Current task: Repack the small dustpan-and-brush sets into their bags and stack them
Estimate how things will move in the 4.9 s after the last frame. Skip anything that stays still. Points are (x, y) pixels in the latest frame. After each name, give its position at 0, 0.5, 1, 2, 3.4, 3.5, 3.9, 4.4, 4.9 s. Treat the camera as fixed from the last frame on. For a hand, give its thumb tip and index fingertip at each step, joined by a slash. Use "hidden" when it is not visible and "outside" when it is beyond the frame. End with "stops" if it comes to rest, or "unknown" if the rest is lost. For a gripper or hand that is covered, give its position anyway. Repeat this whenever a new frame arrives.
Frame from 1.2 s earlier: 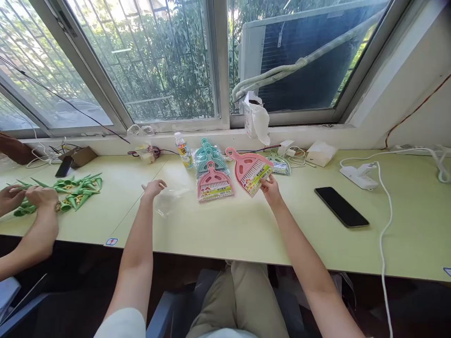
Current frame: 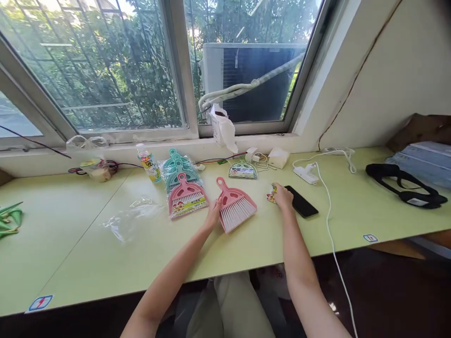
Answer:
pink dustpan: (234, 206) (232, 207) (237, 205) (233, 214) (251, 220) (251, 219) (252, 219) (235, 203) (224, 196)
pink hand brush: (235, 207) (233, 208) (233, 210) (273, 215) (253, 223) (253, 222) (253, 224) (233, 205) (225, 197)
printed label card (pink set): (272, 194) (261, 183) (265, 188) stops
left hand: (222, 196)/(227, 196) (222, 197)/(228, 196) (223, 200)/(228, 201) (218, 204)/(220, 202) (229, 211)/(236, 206) (230, 209)/(237, 207) (230, 212)/(237, 209) (226, 199)/(230, 195) (218, 198)/(218, 192)
right hand: (274, 192)/(273, 185) (262, 187)/(259, 181) (228, 201)/(231, 197) (267, 206)/(273, 205) (245, 213)/(246, 210) (244, 212)/(245, 209) (242, 214)/(243, 211) (232, 194)/(233, 193) (265, 190)/(267, 188)

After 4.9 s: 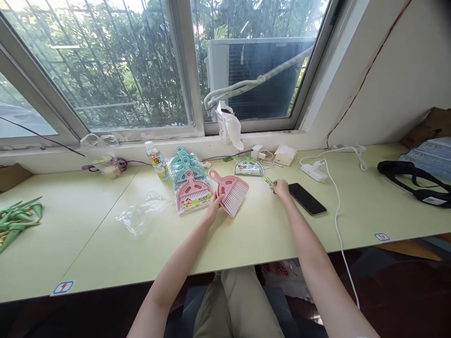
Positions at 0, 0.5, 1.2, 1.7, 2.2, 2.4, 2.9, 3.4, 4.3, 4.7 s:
pink dustpan: (230, 192) (227, 184) (220, 183) (217, 186) (221, 183) (223, 182) (224, 182) (226, 178) (217, 188) (222, 184)
pink hand brush: (232, 192) (229, 185) (221, 183) (218, 186) (223, 184) (225, 183) (226, 183) (228, 179) (218, 188) (223, 183)
printed label card (pink set): (270, 182) (265, 190) (229, 187) (228, 189) (232, 187) (233, 187) (235, 185) (236, 184) (227, 191) (230, 187)
clear plastic bag (pink set): (142, 213) (142, 213) (142, 213) (142, 213) (143, 212) (141, 211) (148, 215) (180, 173) (188, 175) (194, 181)
left hand: (225, 194)/(224, 188) (223, 191)/(219, 181) (224, 193)/(211, 181) (218, 194)/(207, 181) (149, 228)/(151, 223) (147, 225)/(150, 227) (143, 220)/(145, 223) (184, 186)/(187, 182) (195, 192)/(201, 181) (201, 193)/(207, 183)
right hand: (271, 186)/(273, 184) (263, 190)/(266, 189) (233, 183)/(238, 176) (229, 193)/(229, 186) (232, 190)/(232, 185) (233, 190)/(233, 185) (233, 189)/(234, 184) (236, 186)/(237, 182) (228, 191)/(229, 187) (230, 189)/(232, 186)

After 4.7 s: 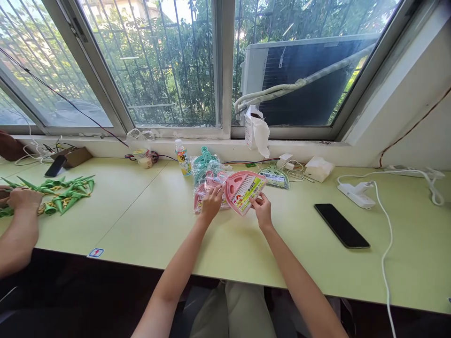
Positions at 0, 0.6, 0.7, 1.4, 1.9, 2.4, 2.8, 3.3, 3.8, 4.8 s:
pink dustpan: (242, 190) (240, 187) (238, 189) (252, 181) (243, 186) (246, 185) (239, 191) (242, 191) (246, 189) (245, 188)
pink hand brush: (242, 190) (241, 187) (239, 190) (252, 183) (244, 186) (246, 186) (241, 192) (243, 190) (247, 187) (247, 187)
printed label card (pink set): (249, 194) (249, 194) (248, 195) (258, 190) (252, 194) (254, 193) (246, 195) (248, 195) (257, 192) (254, 189)
clear plastic bag (pink set): (214, 182) (223, 171) (223, 174) (251, 177) (243, 182) (246, 182) (239, 191) (242, 191) (247, 189) (246, 188)
left hand: (219, 195)/(226, 186) (213, 183)/(212, 177) (219, 184)/(225, 181) (241, 197)/(248, 193) (237, 196)/(236, 189) (232, 194)/(216, 184) (241, 192)/(244, 184) (242, 197)/(244, 198) (249, 197)/(254, 191) (247, 197)/(244, 183)
right hand: (249, 197)/(252, 193) (250, 197)/(252, 192) (248, 198)/(250, 193) (256, 195)/(264, 192) (249, 196)/(258, 192) (250, 197)/(259, 192) (243, 201)/(250, 192) unknown

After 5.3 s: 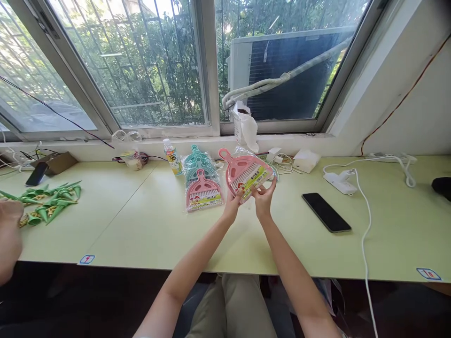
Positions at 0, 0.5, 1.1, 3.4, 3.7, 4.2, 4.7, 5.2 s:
pink dustpan: (245, 174) (248, 173) (247, 173) (233, 179) (241, 174) (236, 176) (223, 180) (230, 183)
pink hand brush: (245, 175) (248, 174) (248, 175) (235, 180) (242, 176) (237, 177) (224, 180) (231, 185)
printed label card (pink set): (252, 182) (255, 181) (253, 182) (244, 187) (249, 184) (241, 185) (226, 187) (233, 194)
clear plastic bag (pink set): (247, 173) (250, 172) (249, 173) (236, 178) (243, 174) (238, 176) (225, 181) (232, 184)
left hand: (245, 189)/(238, 179) (244, 185)/(236, 175) (232, 185)/(239, 177) unknown
right hand: (251, 187)/(274, 178) (253, 186)/(276, 177) (254, 185)/(274, 175) (246, 188)/(266, 177) (249, 187)/(273, 179) (251, 185)/(268, 178) (248, 190)/(243, 188) (249, 189)/(249, 188)

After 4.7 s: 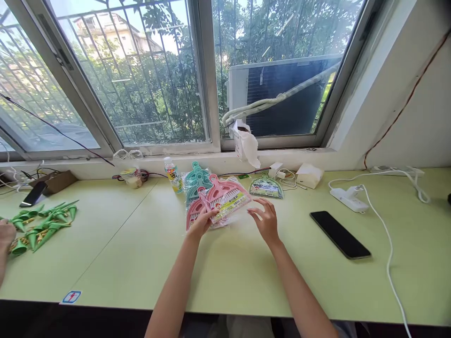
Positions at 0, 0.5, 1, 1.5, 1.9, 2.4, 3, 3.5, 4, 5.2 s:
pink dustpan: (225, 199) (233, 204) (238, 202) (209, 242) (206, 223) (202, 211) (203, 195) (200, 197) stops
pink hand brush: (226, 200) (234, 205) (239, 204) (209, 245) (207, 227) (202, 214) (203, 198) (201, 200) stops
printed label card (pink set): (229, 207) (236, 217) (236, 224) (206, 274) (200, 258) (193, 236) (196, 211) (195, 210) (204, 240) (204, 240)
clear plastic bag (pink set): (228, 201) (234, 205) (239, 204) (208, 247) (206, 229) (200, 215) (201, 198) (200, 199) (201, 202) (201, 202)
green dustpan-and-brush set: (266, 187) (266, 187) (266, 187) (266, 187) (266, 187) (266, 187) (266, 187) (266, 187) (265, 187) (263, 228)
printed label card (green set): (266, 190) (266, 190) (266, 190) (266, 190) (266, 190) (266, 190) (266, 190) (266, 190) (265, 189) (268, 238)
clear plastic bag (green set): (266, 187) (266, 187) (266, 187) (266, 187) (266, 187) (266, 187) (266, 187) (266, 187) (266, 187) (261, 229)
left hand: (219, 211)/(217, 205) (227, 223)/(227, 208) (230, 221)/(222, 203) (201, 260)/(200, 255) (199, 239)/(196, 234) (193, 223)/(181, 210) (194, 207)/(188, 198) (209, 215)/(215, 209) (208, 215)/(214, 211) (210, 217)/(215, 218)
right hand: (252, 211)/(247, 208) (253, 209)/(254, 208) (255, 210)/(254, 201) (231, 248)/(226, 237) (227, 232)/(226, 223) (220, 218)/(223, 206) (220, 204)/(221, 194) (216, 203)/(218, 194) (277, 191)/(283, 189) (273, 221)/(275, 220)

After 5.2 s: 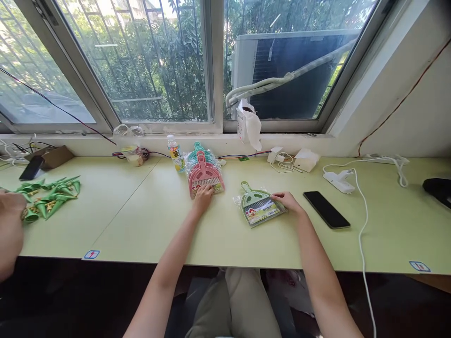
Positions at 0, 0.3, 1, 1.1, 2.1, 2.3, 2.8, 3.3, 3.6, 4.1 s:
green dustpan-and-brush set: (259, 205) (260, 200) (240, 183) (239, 183) (237, 183) (230, 187) (233, 191) (247, 179) (244, 178) (248, 197)
printed label card (green set): (263, 213) (264, 206) (241, 195) (241, 194) (242, 189) (238, 192) (242, 194) (254, 183) (250, 185) (282, 184)
clear plastic bag (green set): (258, 205) (259, 200) (240, 184) (239, 183) (232, 183) (221, 187) (206, 192) (154, 207) (150, 208) (150, 208)
left hand: (212, 193)/(216, 194) (212, 192)/(217, 193) (233, 183)/(233, 176) (232, 183)/(231, 175) (215, 179)/(221, 179) (202, 175)/(206, 173) (197, 174)/(195, 176) (163, 183)/(153, 177) (207, 180)/(201, 169) (240, 189)/(239, 184)
right hand: (270, 197)/(271, 197) (271, 193)/(271, 192) (257, 183)/(259, 177) (251, 187)/(253, 180) (248, 189)/(250, 187) (246, 191)/(247, 187) (248, 191)/(249, 186) (259, 187)/(262, 184) (255, 188)/(258, 184) (278, 183)/(276, 186)

